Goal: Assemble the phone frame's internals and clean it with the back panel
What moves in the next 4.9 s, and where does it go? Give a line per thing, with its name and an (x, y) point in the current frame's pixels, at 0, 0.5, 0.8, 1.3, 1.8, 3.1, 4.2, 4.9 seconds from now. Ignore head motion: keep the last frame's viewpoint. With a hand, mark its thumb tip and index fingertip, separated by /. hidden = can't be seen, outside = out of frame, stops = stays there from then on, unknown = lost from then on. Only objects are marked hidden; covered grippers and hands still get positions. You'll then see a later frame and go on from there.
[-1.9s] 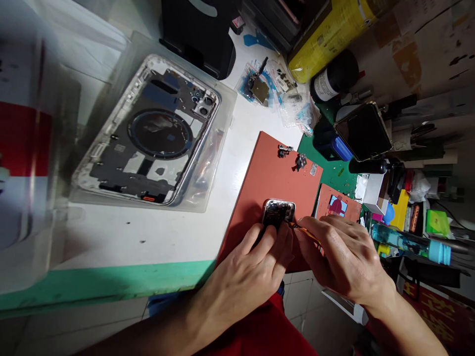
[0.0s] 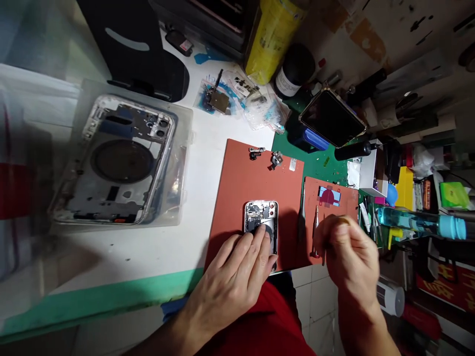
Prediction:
open phone frame with internal components: (261, 225) (262, 225) (260, 223) (262, 227) (264, 235) (262, 234) (261, 275) (262, 274)
gold screwdriver: (341, 223) (298, 220) (282, 217) (294, 215) (367, 240) stops
left hand: (271, 254)/(270, 235) (271, 251)/(270, 230) (266, 253)/(267, 235) (261, 250)/(265, 230) (260, 247)/(268, 229) (248, 262)/(259, 249) (254, 262)/(256, 238) (255, 260)/(260, 245)
right hand: (330, 224)/(322, 241) (284, 225)/(285, 231) (269, 218)/(271, 223) (288, 222)/(285, 222) (362, 248)/(358, 244) (277, 253)/(284, 232) (273, 257)/(267, 260) (275, 255)/(270, 256)

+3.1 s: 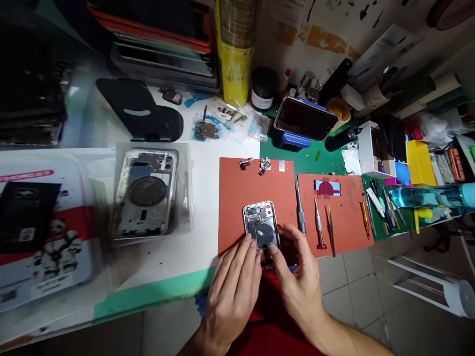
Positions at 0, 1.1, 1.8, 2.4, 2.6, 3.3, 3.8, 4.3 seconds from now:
open phone frame with internal components: (262, 232) (261, 266) (263, 265) (263, 263) (263, 261) (261, 264) stops
left hand: (255, 259)/(258, 244) (253, 255)/(256, 236) (254, 253)/(261, 242) (255, 253)/(261, 244) (255, 252)/(261, 244) (253, 251)/(260, 245) (250, 247)/(260, 245) (252, 247)/(260, 248)
right hand: (276, 247)/(282, 228) (271, 250)/(264, 252) (273, 248)/(266, 249) (270, 250)/(269, 249) (264, 249)/(270, 250) (262, 248)/(269, 251) (262, 245)/(270, 247) (263, 245)/(271, 247)

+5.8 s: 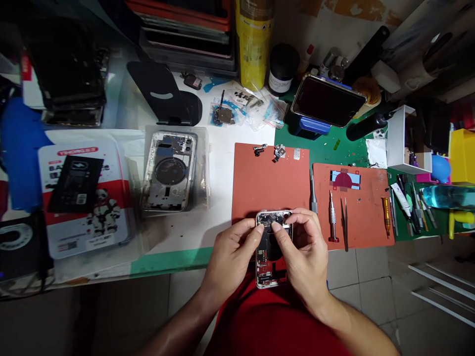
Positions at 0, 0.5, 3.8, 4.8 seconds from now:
open phone frame with internal components: (273, 248) (273, 245) (276, 209) (276, 209)
gray screwdriver: (313, 195) (313, 195) (313, 195) (458, 225)
right hand: (280, 225)/(286, 226) (286, 226)/(293, 218) (431, 214)/(425, 219) (459, 214)/outside

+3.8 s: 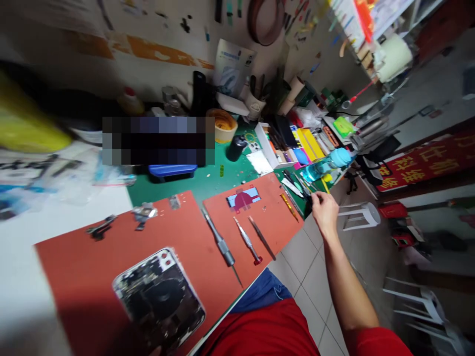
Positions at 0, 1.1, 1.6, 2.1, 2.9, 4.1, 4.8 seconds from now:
open phone frame with internal components: (160, 300) (160, 300) (160, 300) (160, 300) (148, 323) (157, 312) (160, 311)
gray screwdriver: (222, 245) (318, 200) (303, 197) (254, 256) (216, 291) (227, 303) (222, 310)
right hand: (313, 192)/(313, 196) (313, 194)/(329, 195) (300, 193)/(311, 193) (257, 248)/(267, 236) (208, 284)/(224, 269) (221, 307)/(236, 285) (216, 316)/(229, 297)

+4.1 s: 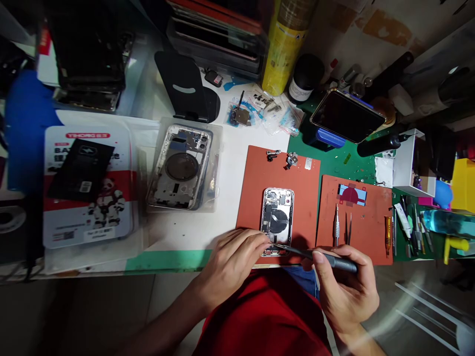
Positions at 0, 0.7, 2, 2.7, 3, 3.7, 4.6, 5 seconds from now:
gray screwdriver: (319, 257) (319, 258) (326, 204) (322, 203) (313, 202) (309, 201) stops
left hand: (263, 245)/(269, 244) (263, 244)/(269, 244) (269, 254)/(279, 242) stops
right hand: (312, 255)/(331, 252) (309, 258)/(329, 255) (314, 200)/(330, 195) (312, 198)/(322, 196) (307, 200)/(309, 196) (308, 199)/(302, 199) (309, 199)/(303, 202) (305, 199)/(301, 198)

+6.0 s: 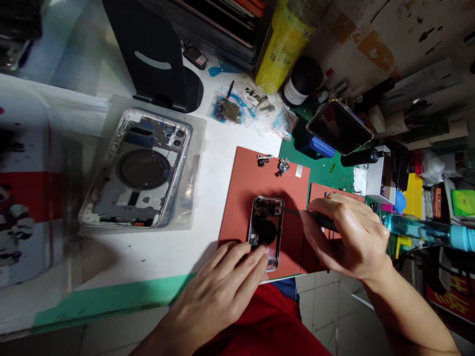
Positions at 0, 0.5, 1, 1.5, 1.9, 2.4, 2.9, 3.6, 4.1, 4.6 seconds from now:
gray screwdriver: (314, 217) (335, 218) (334, 226) (331, 223) (329, 221) (308, 214) (307, 213) (311, 214) stops
right hand: (308, 214)/(308, 218) (326, 212)/(334, 212) (326, 221)/(338, 222) (319, 216)/(328, 217) (319, 214)/(328, 217) (308, 223)/(299, 216) (302, 208)/(302, 216) (302, 212)/(304, 217) (298, 207)/(301, 207) (305, 211)/(302, 214)

